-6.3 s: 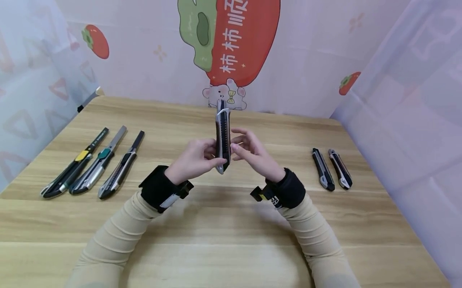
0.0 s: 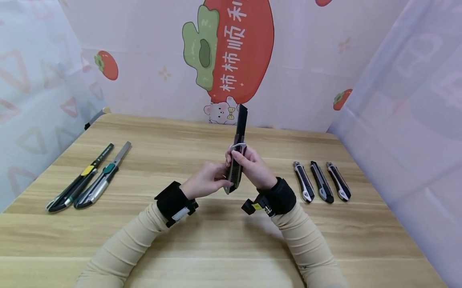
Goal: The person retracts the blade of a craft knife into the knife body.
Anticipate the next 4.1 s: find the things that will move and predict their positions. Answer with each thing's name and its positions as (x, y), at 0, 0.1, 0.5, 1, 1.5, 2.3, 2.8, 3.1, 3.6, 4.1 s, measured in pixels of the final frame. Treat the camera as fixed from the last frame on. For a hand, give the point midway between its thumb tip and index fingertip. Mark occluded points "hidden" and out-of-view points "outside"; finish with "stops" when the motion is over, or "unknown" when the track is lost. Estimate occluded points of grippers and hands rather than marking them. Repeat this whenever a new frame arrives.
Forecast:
black and silver craft knife with black blade: (235, 166) (235, 165) (232, 162) (231, 159) (232, 160) (227, 153) (227, 153) (227, 154) (226, 147) (228, 151)
left hand: (230, 179) (230, 179) (228, 175) (228, 171) (227, 169) (224, 168) (224, 167) (224, 167) (223, 164) (224, 170)
right hand: (225, 152) (225, 154) (221, 152) (219, 157) (220, 161) (215, 156) (214, 158) (214, 162) (218, 157) (219, 156)

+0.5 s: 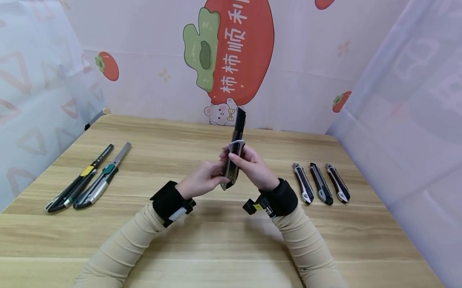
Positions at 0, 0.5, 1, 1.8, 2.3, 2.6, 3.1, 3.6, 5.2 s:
black and silver craft knife with black blade: (232, 162) (232, 159) (233, 160) (229, 151) (230, 152) (230, 152) (229, 146) (233, 150) (284, 179)
left hand: (228, 176) (228, 172) (227, 170) (224, 169) (224, 168) (224, 168) (223, 165) (224, 171) unknown
right hand: (222, 153) (220, 158) (220, 162) (215, 157) (214, 159) (214, 162) (219, 157) (219, 157) (280, 185)

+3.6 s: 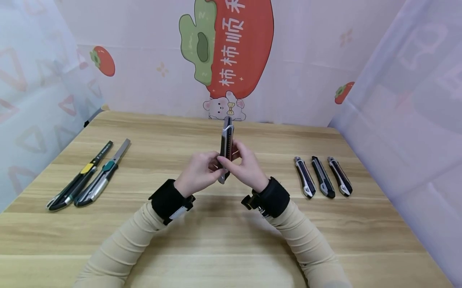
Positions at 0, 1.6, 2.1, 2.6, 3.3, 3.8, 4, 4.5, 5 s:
black and silver craft knife with black blade: (226, 149) (282, 176) (284, 177) (286, 172) stops
craft knife with teal slider: (98, 182) hidden (100, 180) (148, 171) (229, 156) (240, 164) (243, 161) (235, 163) (236, 165)
right hand: (218, 153) (280, 179) (281, 179) (278, 159) (225, 142) (236, 146) (238, 143) (232, 147) (228, 148)

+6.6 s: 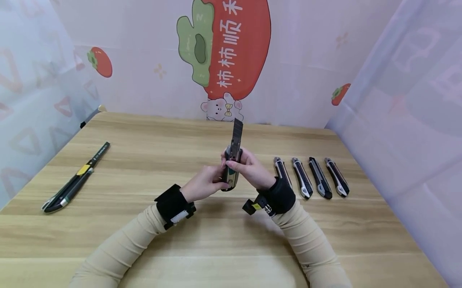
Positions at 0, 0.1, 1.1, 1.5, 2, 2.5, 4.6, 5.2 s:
craft knife with teal slider: (231, 167) (231, 167) (236, 167) (220, 158) (220, 158) (215, 157) (249, 162) (247, 172)
right hand: (221, 161) (221, 161) (219, 160) (213, 162) (210, 167) (210, 173) (257, 165) (257, 178)

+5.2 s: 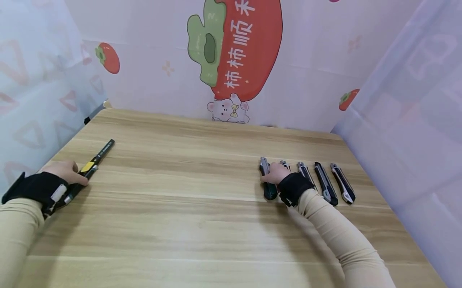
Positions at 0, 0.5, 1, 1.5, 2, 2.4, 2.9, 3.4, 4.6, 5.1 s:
craft knife with teal slider: (268, 178) (274, 181) (293, 179) stops
black craft knife with yellow slider: hidden hidden hidden (199, 156) (236, 167) (239, 169) stops
right hand: (263, 181) (263, 181) (259, 163) (225, 148) (232, 151) (236, 154) (233, 154) (233, 156) (232, 163) (230, 163)

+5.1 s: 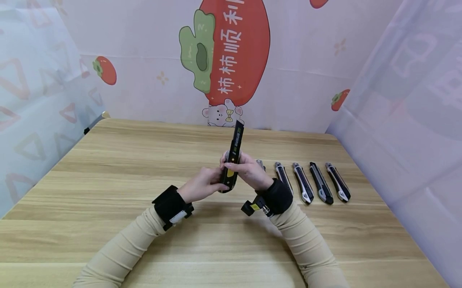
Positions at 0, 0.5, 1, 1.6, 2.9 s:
black craft knife with yellow slider: (230, 170) (228, 164) (226, 164) stops
right hand: (221, 164) (215, 164) (213, 163) (213, 172) (219, 158)

